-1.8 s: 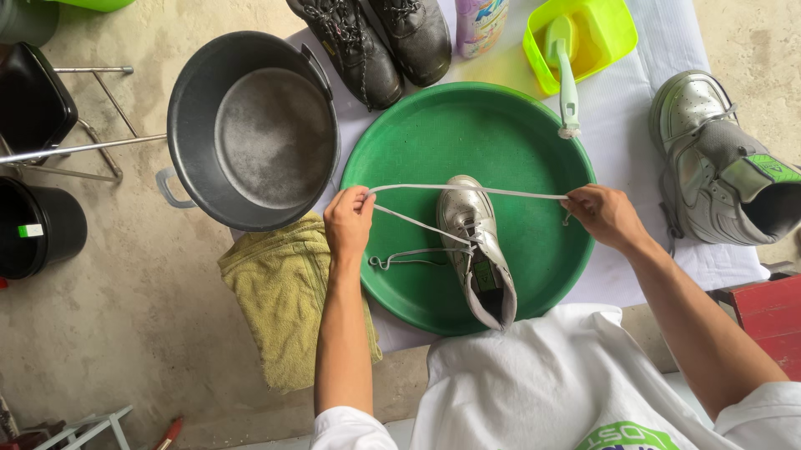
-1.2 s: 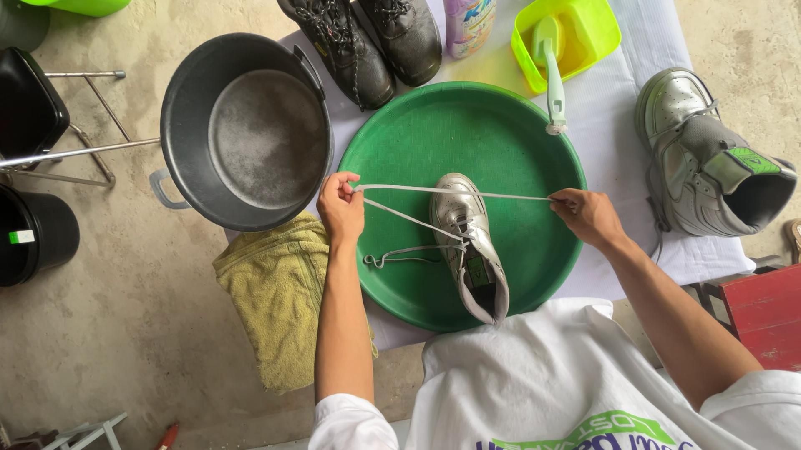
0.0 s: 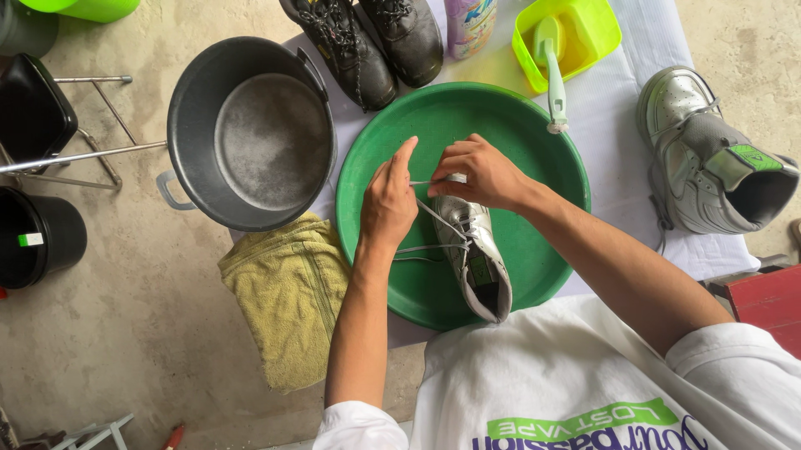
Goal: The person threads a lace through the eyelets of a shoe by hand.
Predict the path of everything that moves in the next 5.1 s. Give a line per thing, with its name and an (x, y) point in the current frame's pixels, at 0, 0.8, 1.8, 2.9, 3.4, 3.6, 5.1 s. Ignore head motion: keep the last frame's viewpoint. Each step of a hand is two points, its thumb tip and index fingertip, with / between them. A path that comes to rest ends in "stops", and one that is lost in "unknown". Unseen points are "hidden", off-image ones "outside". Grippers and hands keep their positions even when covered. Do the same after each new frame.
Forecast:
grey shoelace: (438, 219) (432, 233) (451, 228) (444, 224) (445, 223) (446, 222) (445, 231)
left hand: (403, 172)/(411, 135) (367, 204)/(364, 203) (426, 236)/(418, 226) (469, 254)/(467, 252) (472, 251)/(469, 250) (471, 250)/(469, 248) (468, 251)/(466, 244)
right hand: (433, 196)/(437, 185) (542, 210)/(545, 208) (497, 225)/(496, 224) (478, 242)/(484, 236) (477, 242)/(482, 234) (474, 242)/(480, 233) (475, 245)/(471, 236)

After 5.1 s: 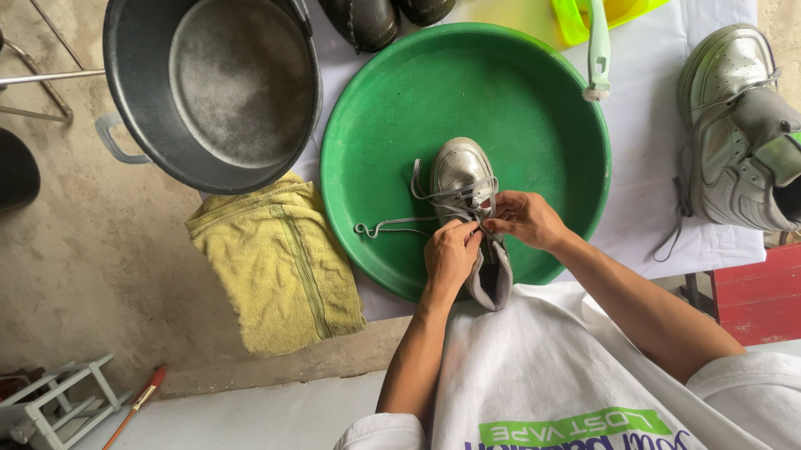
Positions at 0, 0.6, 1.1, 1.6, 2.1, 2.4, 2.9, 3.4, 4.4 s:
grey shoelace: (456, 205) (457, 218) (448, 253) (464, 213) (478, 241) (459, 274) (469, 224) (476, 227) (474, 214)
silver sneaker with green tongue label: (472, 220) (471, 221) (471, 219) (482, 222) (490, 215) (489, 216) (487, 214) (487, 212) (480, 221)
left hand: (480, 232)/(478, 223) (461, 281)/(455, 283) (374, 336)/(370, 338) (473, 238)/(467, 228) (463, 263)/(455, 265) (371, 360)/(368, 354) (429, 247)/(426, 236) (451, 256)/(445, 256) (476, 238)/(464, 237)
right hand: (487, 224)/(483, 212) (494, 234)/(501, 210) (496, 228)/(500, 211) (502, 234)/(506, 205) (510, 229)/(514, 200) (510, 227)/(512, 201) (507, 225)/(505, 210) (507, 225)/(507, 211) (501, 234)/(503, 209)

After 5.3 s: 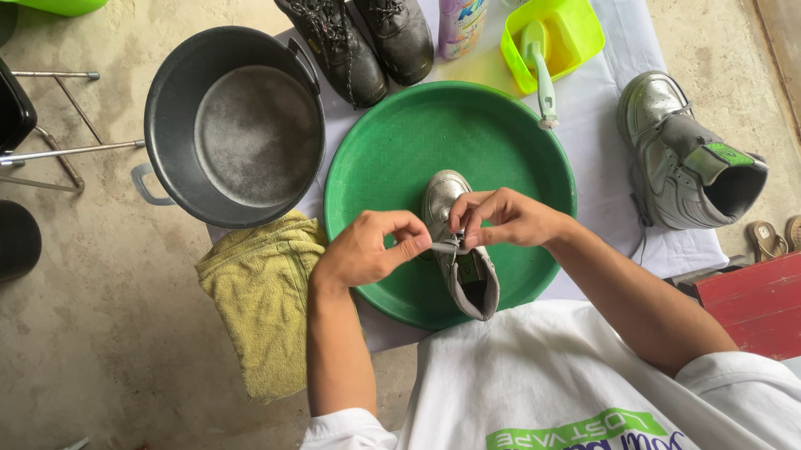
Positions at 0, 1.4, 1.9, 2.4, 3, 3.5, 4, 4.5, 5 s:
grey shoelace: (448, 247) (467, 207) (469, 234) (466, 226) (461, 213) (440, 228) (451, 222) (468, 217) (468, 219)
silver sneaker with green tongue label: (461, 245) (463, 238) (458, 241) (463, 236) (465, 230) (466, 236) (473, 238) stops
left hand: (430, 242)/(424, 240) (445, 231)/(442, 235) (415, 226)/(405, 224) (473, 264)/(457, 249) (459, 258)/(456, 246) (463, 249)/(443, 237) (461, 242)/(456, 238) (467, 247)/(466, 245) (469, 247)/(469, 245)
right hand: (472, 249)/(466, 249) (555, 47)/(532, 70) unknown

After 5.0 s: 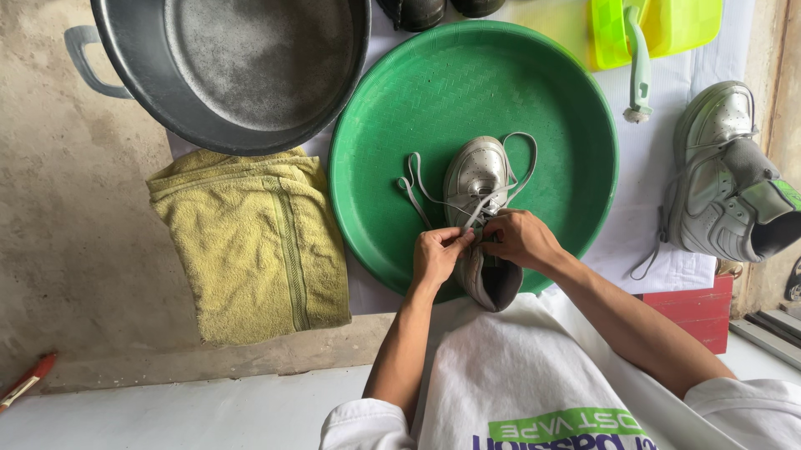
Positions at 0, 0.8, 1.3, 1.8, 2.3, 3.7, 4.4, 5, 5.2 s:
grey shoelace: (479, 206) (482, 216) (482, 219) (485, 219) (484, 216) (479, 218) (479, 222) (486, 217) (489, 225)
right hand: (483, 248)/(485, 235) (483, 242)/(482, 232) (483, 247)/(482, 235) (483, 246)/(480, 236) (482, 246)/(480, 239) (479, 243)/(479, 237) (479, 248)/(475, 238) (493, 250)/(494, 246) (504, 264)/(508, 260)

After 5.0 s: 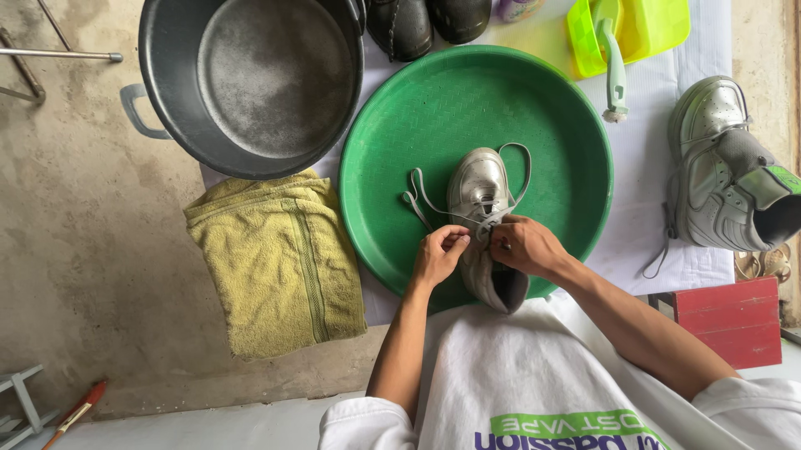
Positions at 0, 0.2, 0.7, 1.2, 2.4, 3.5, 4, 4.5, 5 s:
grey shoelace: (486, 219) (488, 225) (502, 232) (497, 233) (501, 226) (477, 229) (480, 238) (489, 249) (491, 246)
silver sneaker with green tongue label: (486, 229) (486, 231) (505, 237) (487, 239) (479, 235) (472, 235) (474, 233) (479, 231) (484, 231)
left hand: (467, 237)/(467, 233) (475, 237)/(471, 231) (505, 243)/(483, 231) (510, 193)/(512, 169) (464, 251)/(465, 231) (465, 230)/(464, 224) (473, 233)/(463, 222) (480, 263)/(463, 245) (479, 256)/(477, 238)
right hand: (495, 249)/(496, 245) (506, 261)/(510, 257) (515, 269)/(518, 266) (495, 275)/(497, 272) (603, 212)/(609, 206) (484, 258)/(489, 255) (502, 274)/(504, 270) (543, 270)/(544, 263) (558, 272)/(552, 260)

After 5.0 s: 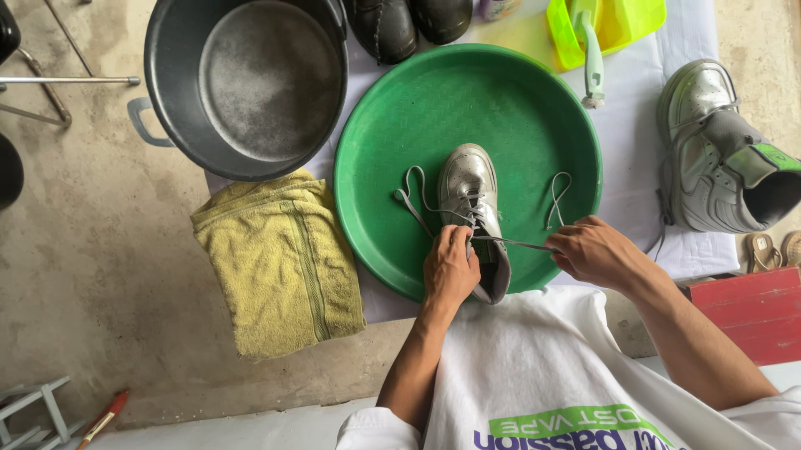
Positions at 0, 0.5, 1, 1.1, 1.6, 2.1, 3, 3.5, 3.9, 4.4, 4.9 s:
grey shoelace: (482, 238) (482, 236) (483, 233) (484, 234) (488, 252) (436, 243) (456, 213) (456, 213) (447, 215) (449, 211) (454, 205)
left hand: (471, 249)/(468, 230) (459, 246)/(457, 239) (463, 242)/(457, 227) (473, 244)/(470, 227) (464, 253)/(462, 246) (386, 265)/(392, 259) (463, 255)/(446, 247) (455, 243)/(447, 251) (432, 211)/(433, 205) (453, 216)/(454, 209) (449, 233)/(445, 233)
right hand: (551, 260)/(546, 249) (538, 273)/(548, 272) (559, 258)/(559, 250) (562, 265)/(558, 255) (583, 268)/(573, 253) (498, 374)/(465, 352) (486, 246)/(493, 232) (488, 248)/(492, 227) (499, 239)/(507, 198) (460, 224)/(455, 214) (480, 214)/(484, 217)

